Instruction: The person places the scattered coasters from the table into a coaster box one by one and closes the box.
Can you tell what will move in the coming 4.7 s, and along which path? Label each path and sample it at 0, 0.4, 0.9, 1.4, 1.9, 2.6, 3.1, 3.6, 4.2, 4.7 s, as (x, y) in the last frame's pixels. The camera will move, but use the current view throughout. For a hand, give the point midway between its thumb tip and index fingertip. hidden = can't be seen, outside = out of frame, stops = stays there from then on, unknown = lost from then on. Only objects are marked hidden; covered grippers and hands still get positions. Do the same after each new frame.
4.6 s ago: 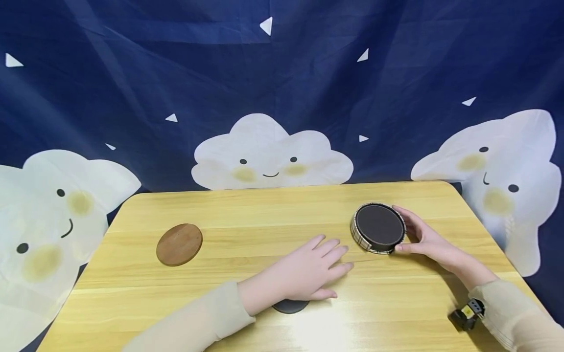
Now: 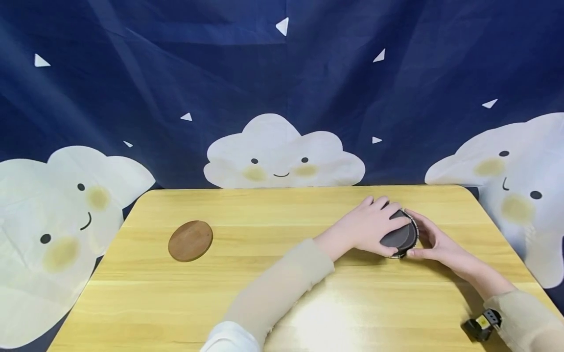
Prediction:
left hand: (403, 238) (409, 236) (412, 239) (414, 238) (409, 241) (402, 239) (372, 230) (333, 230) (290, 233) (257, 237)

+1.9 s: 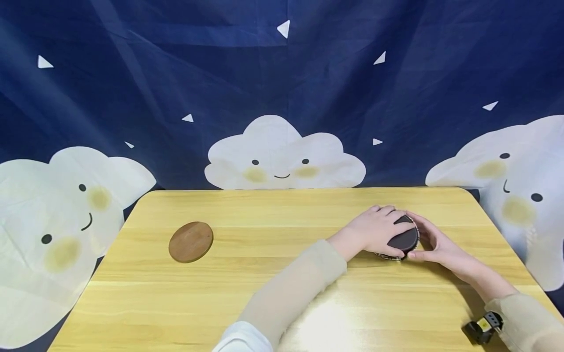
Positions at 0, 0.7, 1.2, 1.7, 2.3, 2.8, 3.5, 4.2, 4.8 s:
left hand: (410, 242) (402, 241) (372, 232) (333, 232) (290, 234) (258, 239) (224, 236) (207, 241) (205, 241)

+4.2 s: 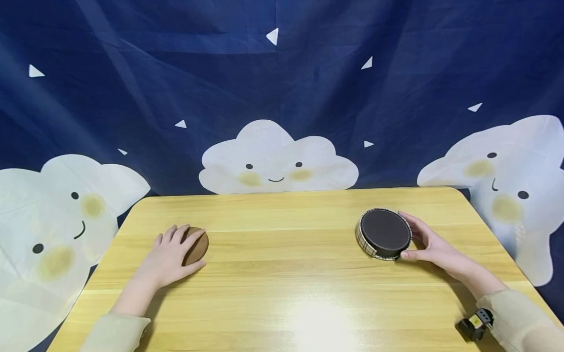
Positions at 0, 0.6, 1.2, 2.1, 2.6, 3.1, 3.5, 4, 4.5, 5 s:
brown round coaster: (187, 247) (188, 247) (190, 246) (236, 238) (261, 234) (287, 229) (313, 228) (338, 223) (362, 219) (384, 224)
left hand: (202, 246) (200, 246) (202, 244) (247, 239) (273, 236) (299, 232) (324, 232) (350, 228) (373, 225) (396, 231)

